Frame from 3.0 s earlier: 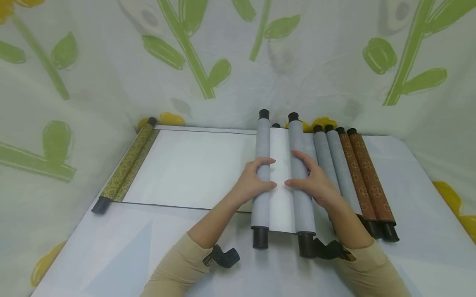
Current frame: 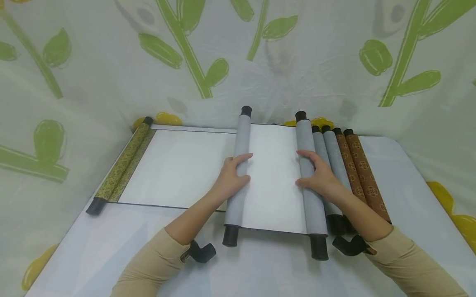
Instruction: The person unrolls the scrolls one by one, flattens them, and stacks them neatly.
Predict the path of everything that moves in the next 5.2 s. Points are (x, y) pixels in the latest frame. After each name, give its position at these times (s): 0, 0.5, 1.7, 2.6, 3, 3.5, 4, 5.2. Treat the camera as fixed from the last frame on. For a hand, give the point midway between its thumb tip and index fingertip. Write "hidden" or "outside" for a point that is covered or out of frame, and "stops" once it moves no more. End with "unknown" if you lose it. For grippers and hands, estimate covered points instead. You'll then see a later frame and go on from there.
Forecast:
grey scroll with black end caps: (274, 176) (272, 176) (269, 175) (265, 175) (263, 174) stops
left hand: (248, 166) (244, 166) (233, 164) (222, 164) (216, 162) (215, 163) (208, 163) (196, 162)
right hand: (297, 167) (300, 165) (303, 165) (304, 165) (308, 164) (308, 166) (312, 163) (321, 163)

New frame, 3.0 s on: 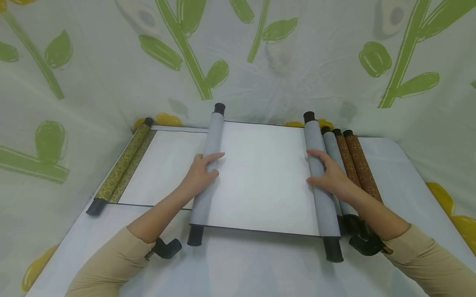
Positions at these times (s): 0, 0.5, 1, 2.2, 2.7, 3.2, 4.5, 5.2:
left hand: (216, 163) (215, 164) (208, 163) (196, 163) (194, 159) (191, 158) (185, 156) (179, 155)
right hand: (307, 165) (307, 167) (312, 164) (321, 164) (318, 165) (324, 163) (325, 163) (328, 159)

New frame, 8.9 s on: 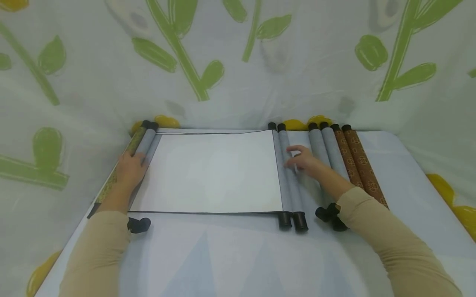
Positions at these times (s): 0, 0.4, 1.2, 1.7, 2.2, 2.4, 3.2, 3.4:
left hand: (142, 158) (147, 142) (173, 140) (198, 150) (223, 153) (235, 151) (291, 159) (300, 158)
right hand: (286, 156) (290, 147) (301, 141) (308, 148) (325, 151) (332, 152) (346, 157) (345, 160)

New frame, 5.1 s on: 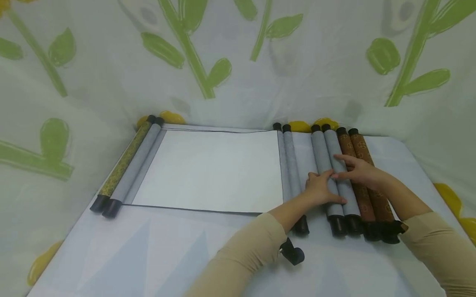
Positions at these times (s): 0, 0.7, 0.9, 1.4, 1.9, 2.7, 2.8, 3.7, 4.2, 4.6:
grey scroll with black end caps: (333, 173) (331, 172) (334, 171) (336, 168) (328, 167) (301, 169) (300, 170) (289, 173) (283, 175) (283, 175)
left hand: (340, 185) (337, 181) (339, 180) (343, 180) (336, 175) (309, 174) (305, 173) (285, 171) (277, 168) (271, 169)
right hand: (333, 166) (330, 169) (333, 167) (336, 162) (324, 159) (298, 162) (298, 163) (294, 163) (289, 163) (294, 166)

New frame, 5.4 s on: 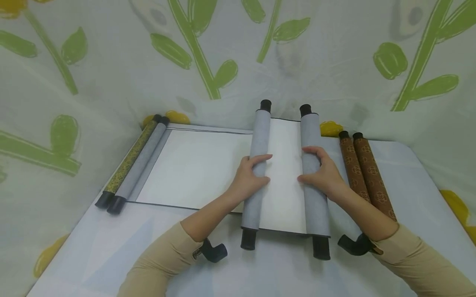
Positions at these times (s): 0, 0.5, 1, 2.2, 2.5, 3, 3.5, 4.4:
left hand: (268, 167) (262, 165) (261, 165) (248, 163) (244, 162) (245, 164) (240, 163) (233, 162)
right hand: (302, 164) (306, 161) (305, 163) (312, 161) (316, 161) (315, 161) (319, 161) (323, 160)

